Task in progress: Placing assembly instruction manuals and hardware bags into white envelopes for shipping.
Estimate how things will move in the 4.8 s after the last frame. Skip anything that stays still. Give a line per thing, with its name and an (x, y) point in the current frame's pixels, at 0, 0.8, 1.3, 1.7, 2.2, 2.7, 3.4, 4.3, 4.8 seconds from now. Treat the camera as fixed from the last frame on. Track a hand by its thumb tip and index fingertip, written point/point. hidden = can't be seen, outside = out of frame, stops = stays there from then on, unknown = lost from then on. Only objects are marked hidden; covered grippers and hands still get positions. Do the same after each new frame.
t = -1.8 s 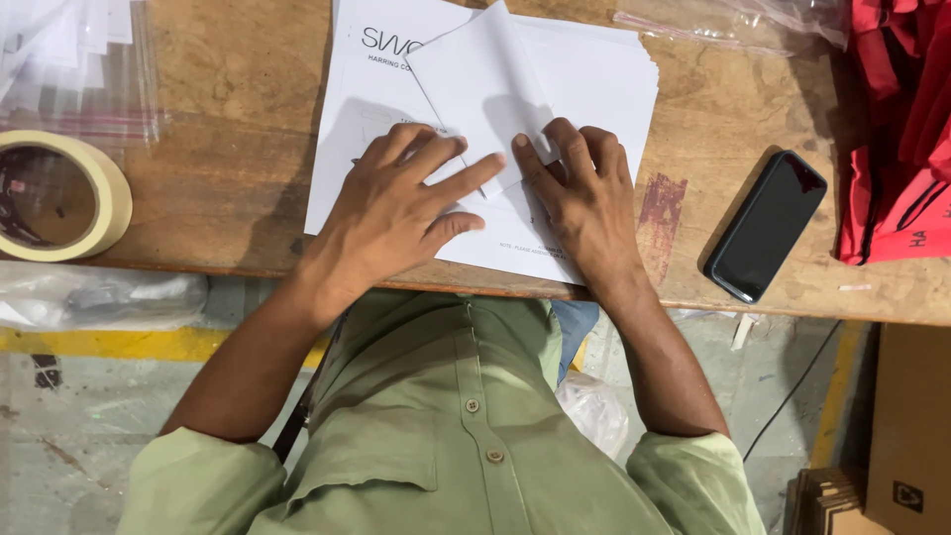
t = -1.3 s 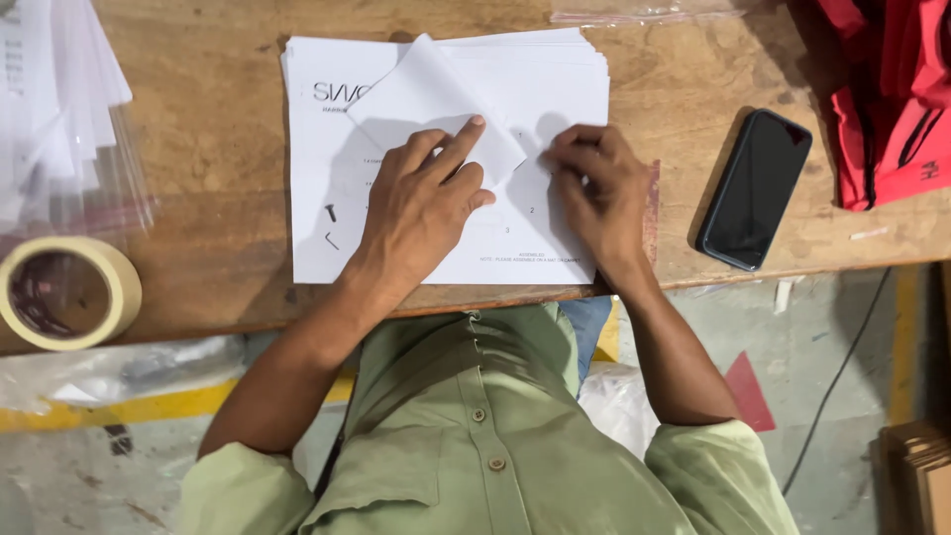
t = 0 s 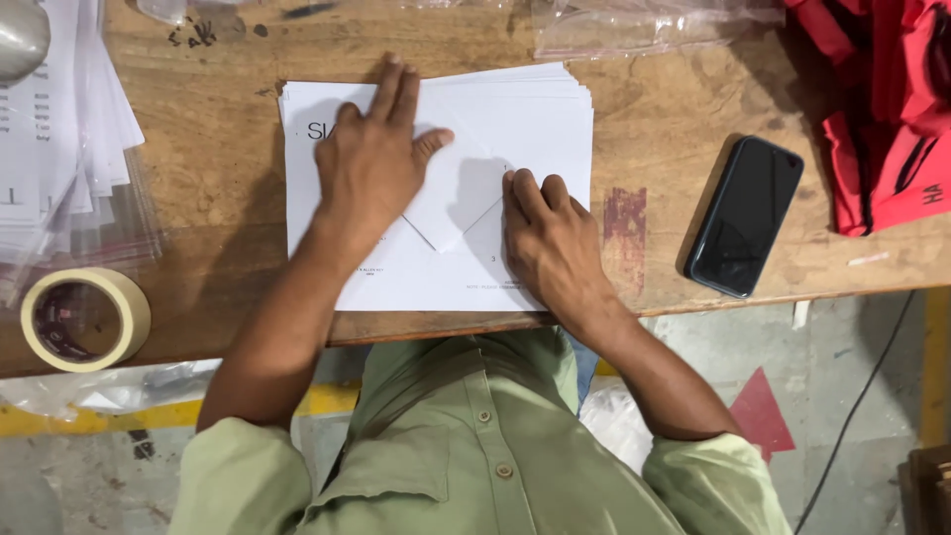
folded white paper: (438, 171) (471, 180) (475, 171) (469, 174) (281, 138) (518, 248) (565, 149) (571, 121) (546, 233)
red HARDWARE fabric pouch: hidden hidden outside outside (426, 143) (404, 116) (428, 120) (423, 144) (414, 143)
left hand: (451, 143)/(412, 77) (439, 126)/(448, 118) (457, 137)/(449, 125) (450, 136)/(444, 124) (213, 141)/(233, 141) (473, 176)/(495, 172) (504, 183)/(501, 173) (476, 225)/(455, 188) (468, 204)/(463, 200)
right hand: (519, 211)/(514, 175) (505, 161)/(509, 167) outside outside (507, 195)/(528, 149) (579, 294)/(616, 149) (587, 187)/(576, 166) (551, 161)/(554, 150) (555, 267)/(561, 235)

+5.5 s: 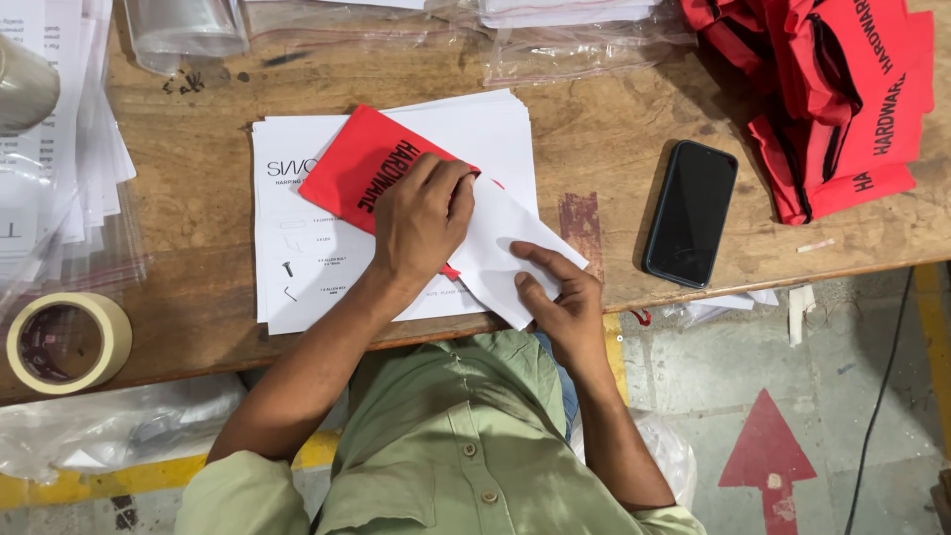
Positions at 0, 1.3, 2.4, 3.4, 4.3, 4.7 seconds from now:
folded white paper: (505, 250) (522, 230) (539, 226) hidden hidden hidden
red HARDWARE fabric pouch: (386, 178) (409, 189) (443, 190) outside (808, 117) (808, 117)
Swoon coffee table assembly sheet: (349, 245) (349, 245) (349, 245) (349, 245) (349, 245) (370, 211)
left hand: (469, 180)/(463, 179) (476, 242)/(487, 221) (493, 264)/(504, 239) (481, 274)/(485, 243) (488, 335)/(492, 276) (490, 342)/(495, 270)
right hand: (518, 278)/(513, 250) (529, 258)/(531, 226) (525, 243)/(565, 208) (909, 23)/outside (553, 215)/(561, 188) (550, 246)/(558, 222)

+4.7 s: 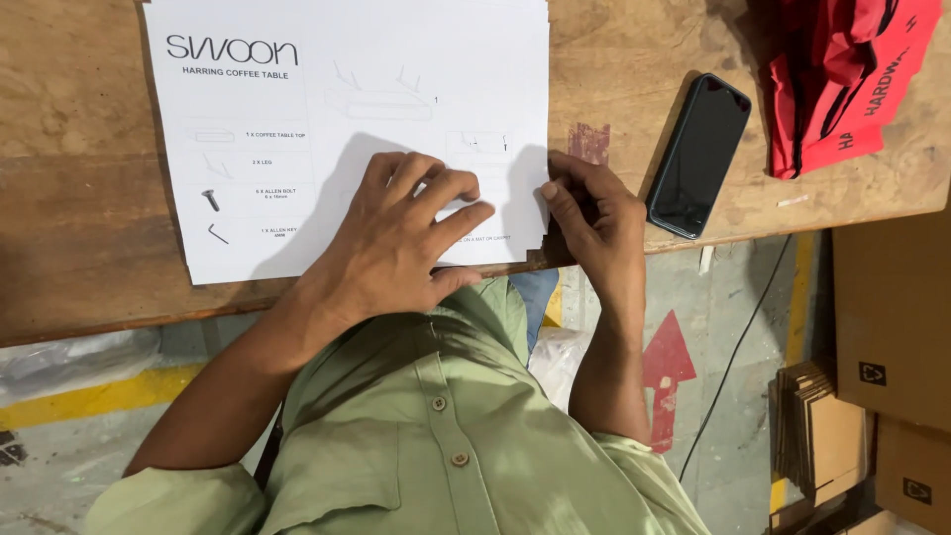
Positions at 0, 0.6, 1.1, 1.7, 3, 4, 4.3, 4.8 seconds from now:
Swoon coffee table assembly sheet: (354, 134) (354, 134) (372, 153) (373, 150) (313, 141) (428, 133) (447, 139) (510, 47)
Swoon care instructions text sheet: hidden hidden hidden outside (502, 27) (599, 71) (625, 82) (608, 217)
left hand: (472, 293)/(484, 211) (455, 202)/(448, 197) (424, 204)/(433, 185) (420, 216)/(425, 189) (402, 171)/(407, 151) (558, 289)/(557, 241) (541, 303)/(557, 284) (315, 92)/(307, 26)
right hand: (546, 186)/(556, 157) (581, 183)/(615, 133) outside outside (701, 83)/(693, 81) (633, 114)/(590, 121) (622, 127)/(633, 125) (693, 70)/(688, 39)

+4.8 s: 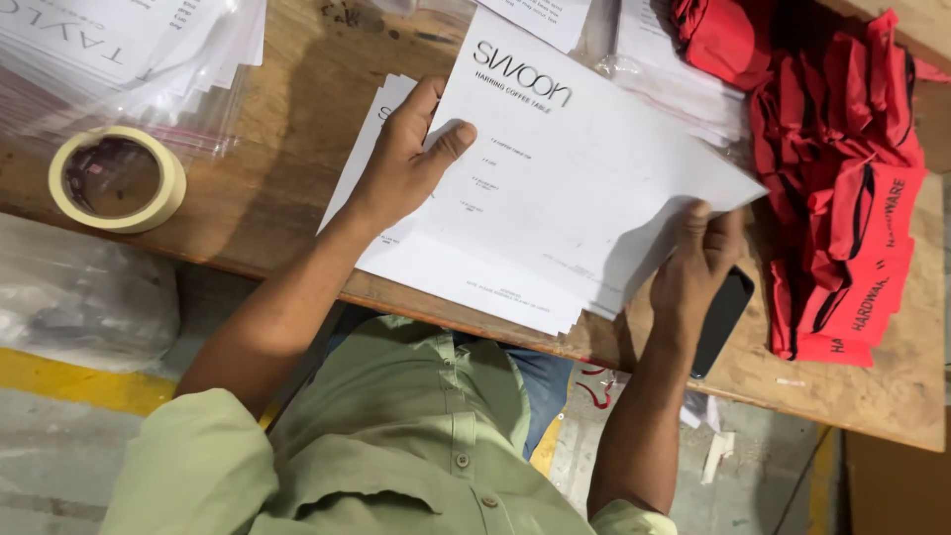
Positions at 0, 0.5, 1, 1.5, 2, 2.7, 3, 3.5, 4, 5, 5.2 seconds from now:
Swoon coffee table assembly sheet: (572, 171) (528, 219) (528, 214) (527, 209) (527, 195) (517, 167) (519, 170) (510, 165) (520, 185) (487, 197) (484, 200)
left hand: (475, 134)/(478, 104) (446, 131)/(460, 117) (445, 133)/(456, 122) (444, 135)/(457, 124) (444, 133)/(459, 122) (427, 115)/(434, 75) (428, 113)/(433, 84) (422, 116)/(431, 88) (431, 114)/(432, 74) (420, 126)/(435, 112) (426, 132)/(442, 115)
right hand: (699, 202)/(698, 186) (647, 212)/(636, 211) (643, 211)/(636, 218) (639, 203)/(642, 233) (635, 210)/(666, 191) (578, 276)/(633, 231) (584, 278)/(630, 232) (603, 266)/(646, 230) (597, 252)/(591, 248) (478, 309)/(465, 245) (474, 306)/(459, 246)

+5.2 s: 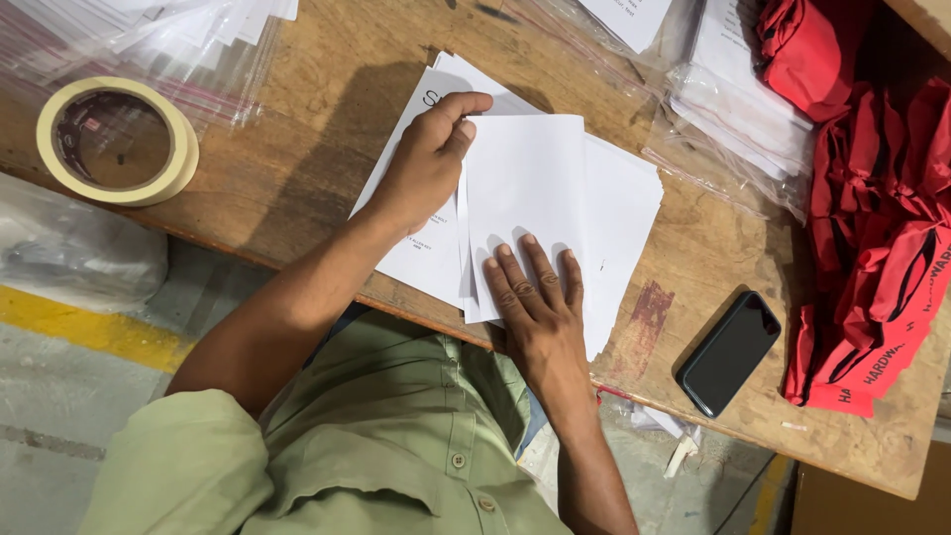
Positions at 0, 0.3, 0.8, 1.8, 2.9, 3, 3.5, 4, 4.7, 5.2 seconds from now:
Swoon coffee table assembly sheet: (525, 211) (523, 211) (526, 210) (520, 215) (536, 223) (538, 222) (550, 230) (635, 168) (585, 168) (573, 169)
left hand: (472, 124)/(491, 105) (475, 127)/(493, 113) (477, 129)/(475, 125) (462, 131)/(489, 101) (465, 146)/(491, 124) (468, 145)/(495, 122) (542, 155)/(542, 114) (576, 283)/(597, 263) (539, 257)/(557, 250) (536, 248)/(544, 238)
right hand: (493, 321)/(490, 259) (484, 326)/(483, 261) (464, 347)/(489, 267) (521, 215)/(555, 155) (543, 328)/(582, 276) (542, 363)/(582, 305) (602, 247)/(599, 262) (641, 225)/(650, 220) (573, 241)/(580, 193) (556, 241)/(551, 193)

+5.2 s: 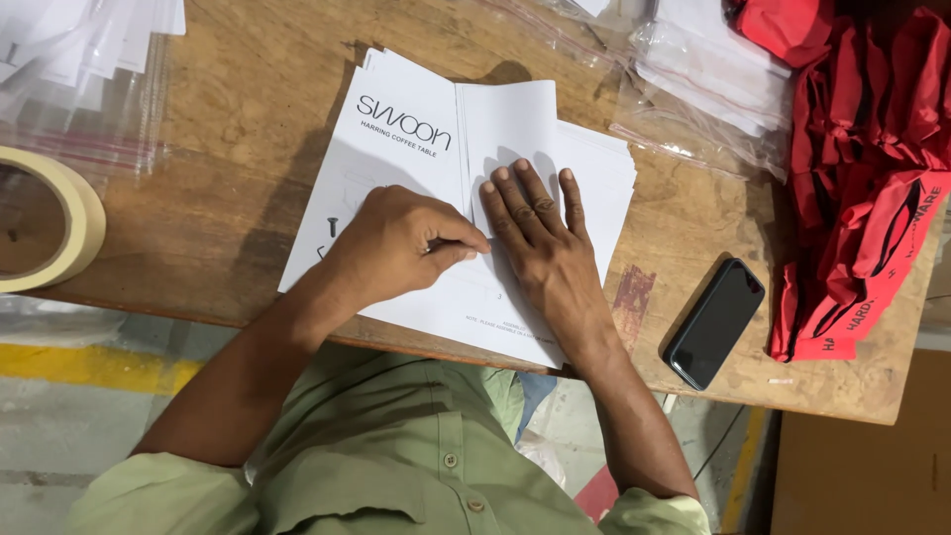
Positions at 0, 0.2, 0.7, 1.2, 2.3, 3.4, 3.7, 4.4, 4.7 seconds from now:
Swoon coffee table assembly sheet: (508, 156) (509, 157) (502, 154) (495, 155) (494, 153) (515, 145) (503, 149) (538, 175) (543, 172)
left hand: (477, 256)/(484, 244) (475, 255)/(483, 244) (464, 218)/(459, 193) (462, 220)/(451, 197) (460, 215)/(452, 196) (474, 235)/(529, 218) (470, 237)/(528, 217) (489, 245)/(541, 223) (515, 257)/(534, 226)
right hand: (505, 236)/(489, 185) (505, 233)/(483, 183) (499, 237)/(469, 189) (492, 242)/(465, 199) (478, 252)/(462, 195) (565, 215)/(562, 162) (551, 131)/(539, 81) (581, 288)/(593, 242) (572, 232)/(603, 201)

